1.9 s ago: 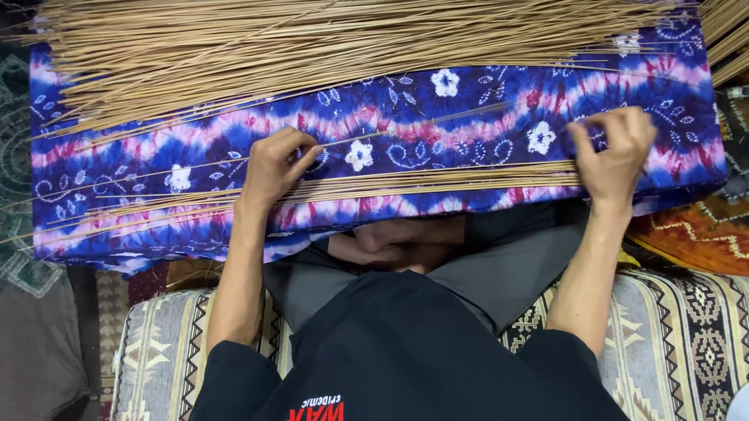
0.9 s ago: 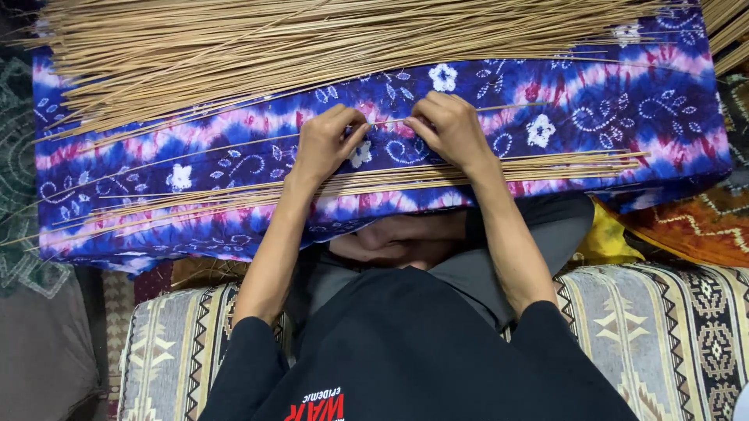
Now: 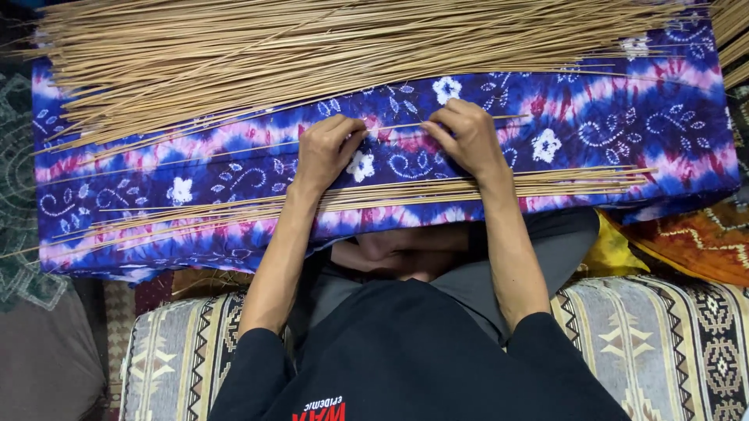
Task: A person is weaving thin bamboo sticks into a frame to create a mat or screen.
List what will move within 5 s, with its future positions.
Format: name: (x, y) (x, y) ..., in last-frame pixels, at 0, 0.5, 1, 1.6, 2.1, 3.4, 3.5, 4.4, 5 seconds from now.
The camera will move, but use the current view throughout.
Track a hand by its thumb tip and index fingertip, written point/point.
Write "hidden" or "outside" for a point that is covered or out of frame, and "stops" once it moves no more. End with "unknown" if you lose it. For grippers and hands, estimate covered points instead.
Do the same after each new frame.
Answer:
single thin bamboo stick: (269, 146) (266, 144) (262, 147) (262, 146) (283, 141) (321, 124) (321, 131) (313, 134) (303, 134)
left hand: (363, 132)/(366, 130) (358, 128)/(358, 126) (359, 129)/(354, 128) (362, 129)/(362, 128) (359, 126)/(358, 126) (349, 124)/(347, 122) (361, 129)/(361, 127) (362, 129)/(364, 128) (356, 130)/(357, 129)
right hand: (422, 125)/(430, 127) (432, 119)/(447, 123) (468, 89)/(477, 89) (416, 119)/(421, 119) (427, 112)/(431, 114) (445, 112)/(443, 111) (429, 117)/(427, 118) stops

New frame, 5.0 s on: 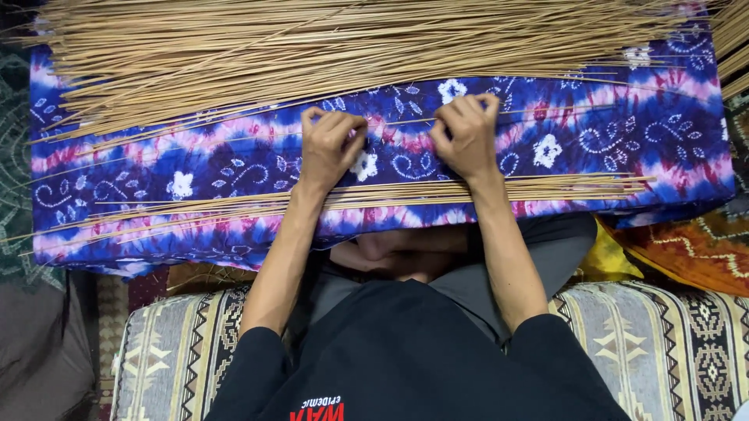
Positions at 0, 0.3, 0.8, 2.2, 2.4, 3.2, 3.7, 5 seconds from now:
single thin bamboo stick: (310, 132) (292, 138) (281, 139) (273, 145) (269, 143) stops
right hand: (439, 121)/(439, 122) (433, 128)/(431, 128) (432, 127)/(433, 127) (434, 126)/(430, 127) (470, 113)/(464, 112) (432, 125)/(430, 125) (448, 119)/(445, 119) (454, 117)/(444, 113)

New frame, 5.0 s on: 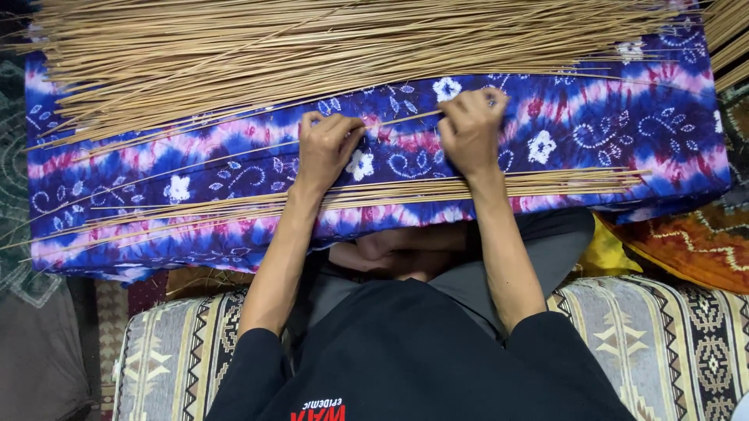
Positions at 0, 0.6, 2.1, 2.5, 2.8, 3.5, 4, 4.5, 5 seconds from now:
single thin bamboo stick: (263, 149) (278, 146) (318, 132) (317, 135) (321, 135) (341, 131) (362, 121) (377, 124) (389, 113)
left hand: (363, 128)/(363, 127) (369, 131)/(371, 130) (362, 128)/(362, 127) (366, 130)/(368, 129) (370, 130)/(372, 130) (364, 129)/(364, 130) (356, 124)/(356, 124) (359, 127)/(357, 127) (323, 111)/(319, 109)
right hand: (449, 116)/(439, 112) (433, 123)/(427, 122) (452, 118)/(449, 120) (438, 124)/(437, 125) (438, 122)/(436, 123) (449, 119)/(444, 120) (475, 111)/(470, 115) (460, 116)/(457, 121) (428, 125)/(423, 118)

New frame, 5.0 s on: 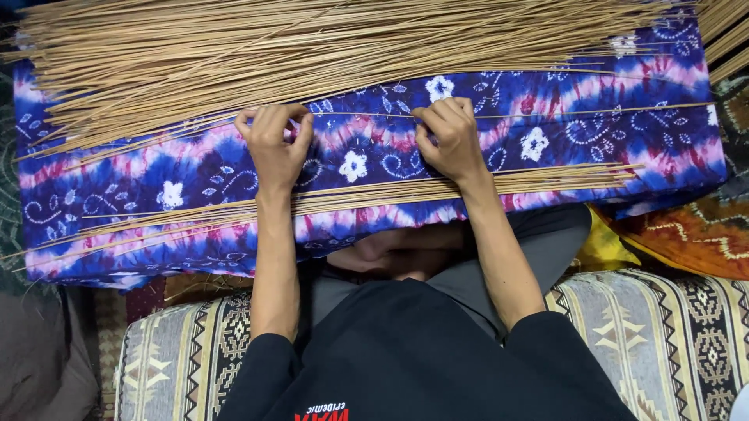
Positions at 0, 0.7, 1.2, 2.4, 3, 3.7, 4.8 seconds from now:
single thin bamboo stick: (380, 115) (384, 127) (383, 120) (381, 127) (346, 150) (299, 164) (310, 170)
left hand: (313, 116)/(309, 113) (355, 135)/(358, 133) (204, 152)/(204, 148) (223, 142)/(203, 137) (310, 164)/(312, 156) (342, 167)/(343, 161) (342, 171)/(342, 166)
right hand: (420, 126)/(414, 118) (411, 127)/(408, 129) (430, 118)/(428, 120) (409, 127)/(404, 126) (431, 142)/(429, 145) (435, 151)/(434, 154) (551, 125)/(553, 148)

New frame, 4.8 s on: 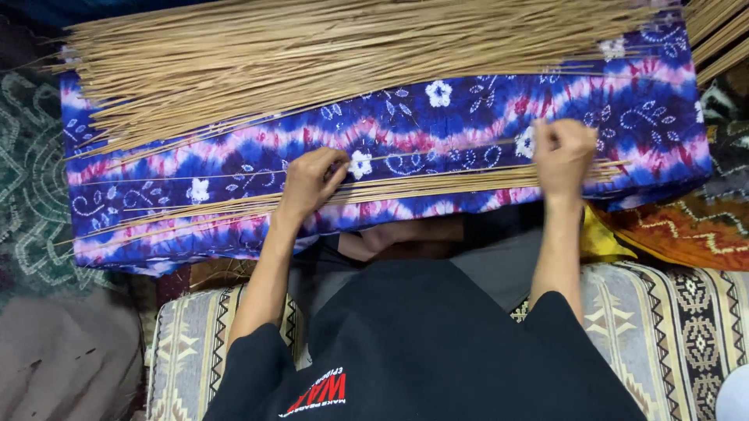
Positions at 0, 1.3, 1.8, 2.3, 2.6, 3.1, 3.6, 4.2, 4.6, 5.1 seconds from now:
single thin bamboo stick: (322, 166) (348, 159) (373, 162) (385, 160) (386, 155) (382, 158) (381, 152) (380, 157) (384, 156) (331, 167)
left hand: (349, 166)/(350, 162) (333, 167)/(332, 164) (348, 169)/(349, 167) (351, 172)/(352, 169) (335, 167)/(335, 165) (305, 169)/(304, 166) (139, 175)/(140, 176) (213, 155)/(212, 160) (311, 169)/(311, 167) (306, 178)/(307, 173)
right hand: (541, 124)/(543, 145) (455, 145)/(455, 146) (417, 160)/(418, 161) (411, 161)/(411, 160) (412, 152)/(413, 153) (396, 158)/(396, 160) (402, 150)/(402, 156) (370, 162)/(369, 163) (409, 156)/(408, 153) (433, 157)/(432, 155)

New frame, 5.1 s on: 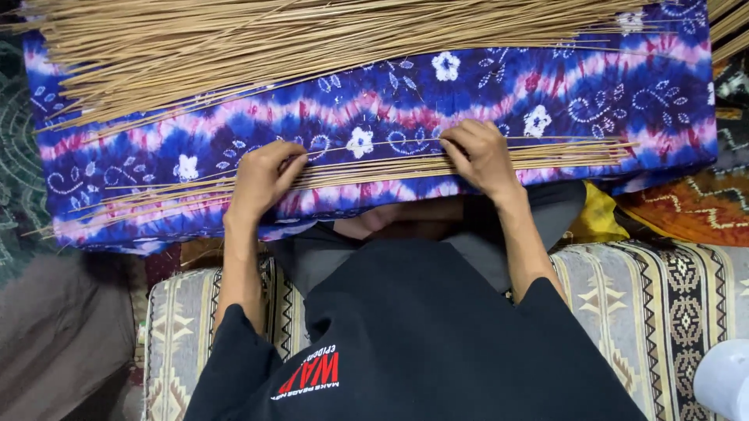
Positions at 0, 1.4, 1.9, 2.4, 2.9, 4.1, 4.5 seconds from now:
single thin bamboo stick: (334, 150) (337, 167) hidden hidden hidden hidden hidden
small bundle of bamboo sticks: (362, 171) (362, 171) (367, 171) (364, 201) (370, 206) (357, 176) (357, 176)
left hand: (306, 161)/(307, 155) (362, 165)/(365, 164) (375, 182)/(371, 160) (358, 209)/(358, 198) (347, 211)/(345, 207) (345, 64)/(345, 49) (341, 62)/(344, 51)
right hand: (441, 141)/(441, 138) (570, 111)/(576, 119) (460, 176)/(473, 155) (468, 192)/(474, 193) (479, 202)/(482, 196) (434, 39)/(437, 39) (440, 35)/(442, 35)

